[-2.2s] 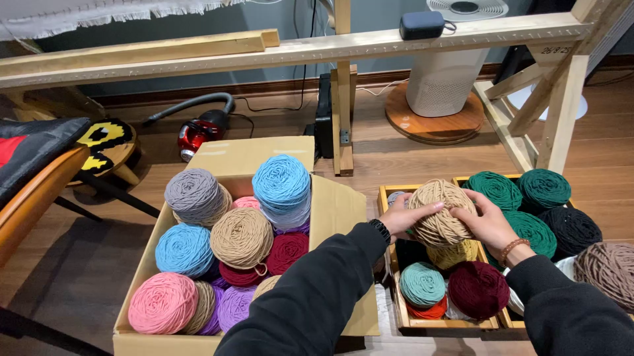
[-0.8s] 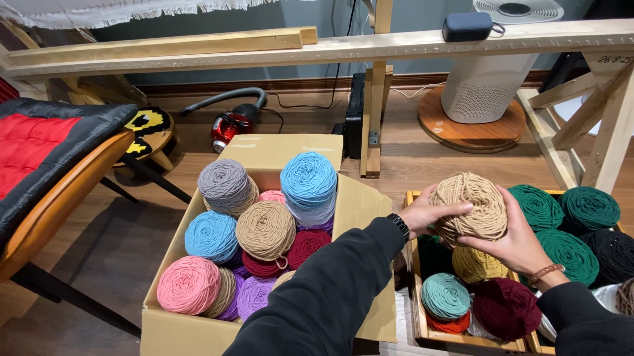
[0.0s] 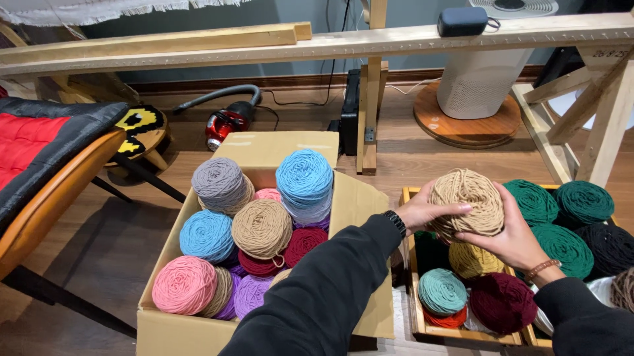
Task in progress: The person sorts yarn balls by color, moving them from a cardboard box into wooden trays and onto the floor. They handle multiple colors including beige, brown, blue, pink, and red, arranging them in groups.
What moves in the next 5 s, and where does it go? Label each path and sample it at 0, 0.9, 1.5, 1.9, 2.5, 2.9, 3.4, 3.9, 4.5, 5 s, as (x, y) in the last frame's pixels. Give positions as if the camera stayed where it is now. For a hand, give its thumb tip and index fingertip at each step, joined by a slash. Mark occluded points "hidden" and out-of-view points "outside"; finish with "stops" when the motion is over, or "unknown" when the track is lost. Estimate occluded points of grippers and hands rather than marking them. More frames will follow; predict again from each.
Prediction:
beige yarn ball: (466, 205) (466, 201) (529, 188) (506, 197) (490, 196) (560, 194) (471, 230) (435, 224) (439, 210) (476, 216)
taupe yarn ball: (624, 291) (624, 291) (624, 291) (624, 291) (624, 291) (624, 291) (624, 291) (624, 291) outside outside
open cardboard box of yarn: (263, 245) (263, 245) (263, 245) (265, 237) (259, 235) (266, 234) (349, 210) stops
left hand: (464, 208)/(448, 181) (464, 207)/(442, 177) (442, 162)/(435, 172) (376, 261)/(388, 234) (370, 236)/(373, 232) (402, 239)/(403, 225) (477, 223)/(466, 208) (441, 216)/(426, 203) (444, 203)/(433, 186) (473, 212)/(475, 197)
right hand: (462, 238)/(488, 184) (454, 237)/(496, 174) (548, 197)/(528, 185) (518, 208)/(512, 192) (499, 206)/(500, 191) (570, 207)/(569, 189) (457, 263)/(498, 215) (537, 224)/(555, 208) outside outside

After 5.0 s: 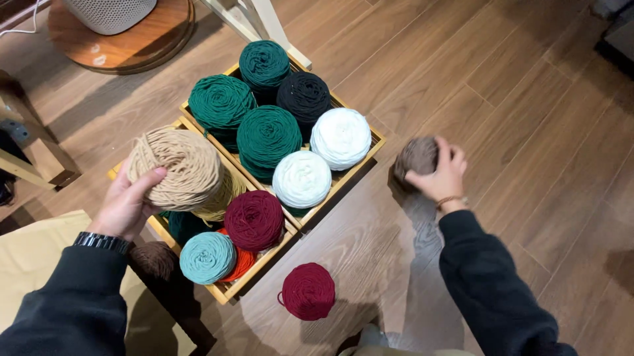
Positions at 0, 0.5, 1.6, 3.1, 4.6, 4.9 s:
beige yarn ball: (176, 169) (178, 169) (146, 175) (121, 185) (63, 211) (51, 238)
taupe yarn ball: (418, 163) (416, 184) stops
left hand: (164, 171)/(160, 147) (166, 171)/(162, 148) (131, 175)/(120, 153) (106, 183)/(97, 167) (58, 207)/(49, 176) outside/(5, 215)
right hand: (406, 176)/(435, 139) (344, 173)/(355, 132) (258, 171)/(267, 126) (280, 106)/(289, 70) (34, 210)/(44, 180) (71, 214)/(73, 189)

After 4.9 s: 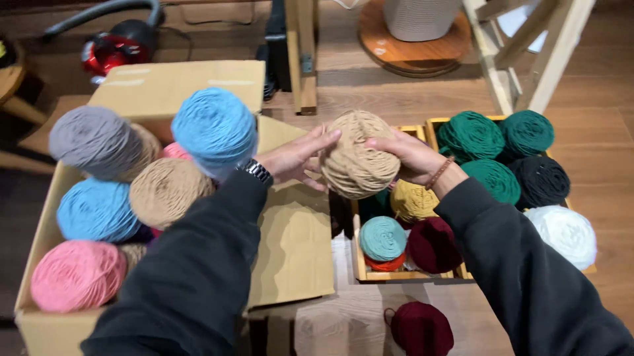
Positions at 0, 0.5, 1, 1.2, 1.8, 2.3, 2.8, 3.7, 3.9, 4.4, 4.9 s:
beige yarn ball: (360, 153) (304, 160) (270, 180) (281, 175) (345, 253) (335, 285) (344, 331) (308, 280) (318, 278) stops
dark brown yarn ball: (330, 214) (330, 214) (330, 214) (330, 214) (330, 214) (330, 214) (330, 214) (330, 214) (330, 214) (328, 213) (315, 208)
open cardboard box of yarn: (176, 208) (176, 208) (176, 208) (176, 208) (176, 208) (176, 208) (158, 227) (172, 214) (173, 214) (249, 195) (249, 195)
left hand: (342, 131)/(337, 120) (120, 192)/(140, 179) (191, 168)/(211, 162) (202, 155)/(248, 156) (289, 229)/(293, 229) (335, 237)/(340, 235) (292, 275)/(281, 247) (275, 236)/(262, 222) (293, 236)/(279, 220) (333, 216)/(318, 188) (318, 203)/(295, 190)
right hand: (366, 145)/(362, 129) (312, 151)/(306, 140) (265, 170)/(264, 151) (286, 162)/(279, 145) (343, 255)/(311, 196) (338, 272)/(322, 244) (338, 321)/(333, 299) (313, 283)/(329, 254) (342, 301)/(341, 277) outside (576, 317)/(575, 324)

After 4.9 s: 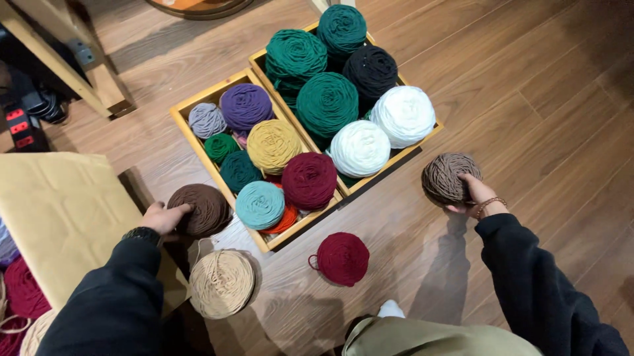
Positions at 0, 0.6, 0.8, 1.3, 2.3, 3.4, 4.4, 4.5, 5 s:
taupe yarn ball: (451, 178) (470, 158) (474, 132) (380, 137) (319, 176) (315, 181) (318, 181) (322, 179) (417, 109)
dark brown yarn ball: (198, 210) (206, 206) (200, 202) (191, 175) (249, 189) (249, 191) (252, 194) (253, 193) (247, 195)
left hand: (192, 204)/(163, 204) (203, 200)/(173, 205) (199, 200)/(163, 185) (191, 178)/(170, 165) (245, 214)/(218, 173) (246, 216)/(219, 175) (248, 215)/(225, 179) (248, 216)/(227, 180) (233, 214)/(223, 183)
right hand: (455, 173)/(458, 178) (482, 160)/(495, 153) (486, 135)/(495, 120) (394, 139)/(401, 101) (333, 179)/(329, 137) (328, 183)/(315, 129) (330, 182)/(316, 139) (333, 177)/(322, 135) (429, 103)/(437, 87)

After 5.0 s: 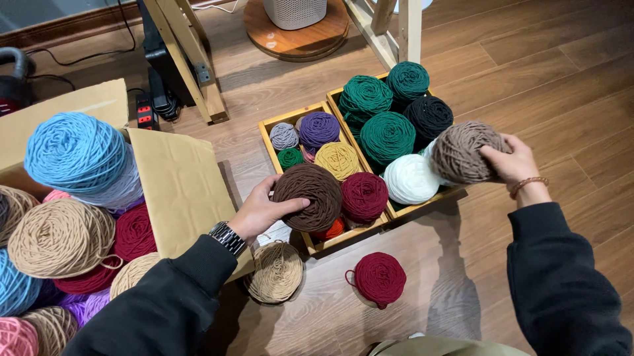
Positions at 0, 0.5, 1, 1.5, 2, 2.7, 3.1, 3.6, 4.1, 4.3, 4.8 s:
dark brown yarn ball: (307, 198) (305, 199) (289, 197) (187, 211) (227, 211) (229, 197) (219, 178) (251, 209) (257, 214) stops
open cardboard box of yarn: (99, 242) (99, 242) (99, 242) (99, 242) (99, 242) (99, 242) (99, 242) (93, 249) (79, 246) (79, 246) (83, 253)
left hand: (306, 201)/(298, 179) (304, 202)/(295, 182) (289, 194)/(290, 177) (195, 188)/(204, 195) (170, 191)/(212, 232) (22, 218)/(52, 230) (68, 324)/(76, 314) (167, 336)/(166, 320) (154, 317)/(148, 318) (158, 317)/(149, 320) (163, 336)/(151, 317)
right hand: (481, 149)/(490, 137) (482, 141)/(494, 136) (429, 103)/(448, 82) (231, 253)/(180, 159) (242, 205)/(240, 176) (263, 175)/(244, 181) (235, 166)/(235, 150) (273, 225)/(264, 192) (272, 233)/(267, 198) (275, 242)/(266, 221) (285, 288)/(264, 245)

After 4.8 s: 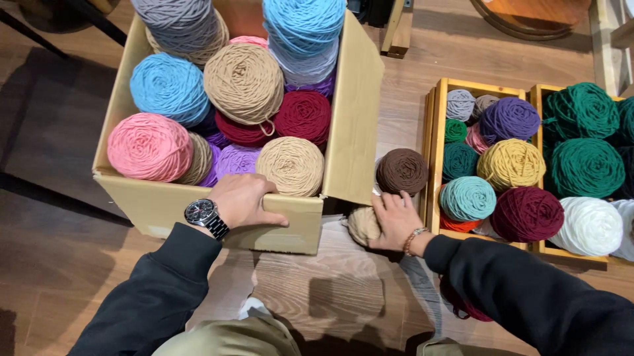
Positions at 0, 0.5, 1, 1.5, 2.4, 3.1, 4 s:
beige yarn ball: (367, 225) (387, 221) (390, 216) stops
open cardboard box of yarn: (236, 114) (241, 113) (237, 130) (231, 141) (211, 140) stops
large blue yarn ball: (304, 20) (304, 20) (304, 20) (301, 56) (399, 16) (400, 58) (330, 71)
left hand: (284, 221)/(274, 199) (280, 214)/(270, 205) (253, 245)/(239, 236) (237, 254)/(221, 247) (193, 126)/(203, 133) (218, 104)/(215, 120) (200, 95)/(205, 116)
right hand: (372, 244)/(374, 196) (401, 231)/(402, 183) (384, 132)/(397, 97) (314, 107)/(326, 23) (388, 67)/(424, 22) (397, 106)/(425, 60) (336, 124)/(354, 66)

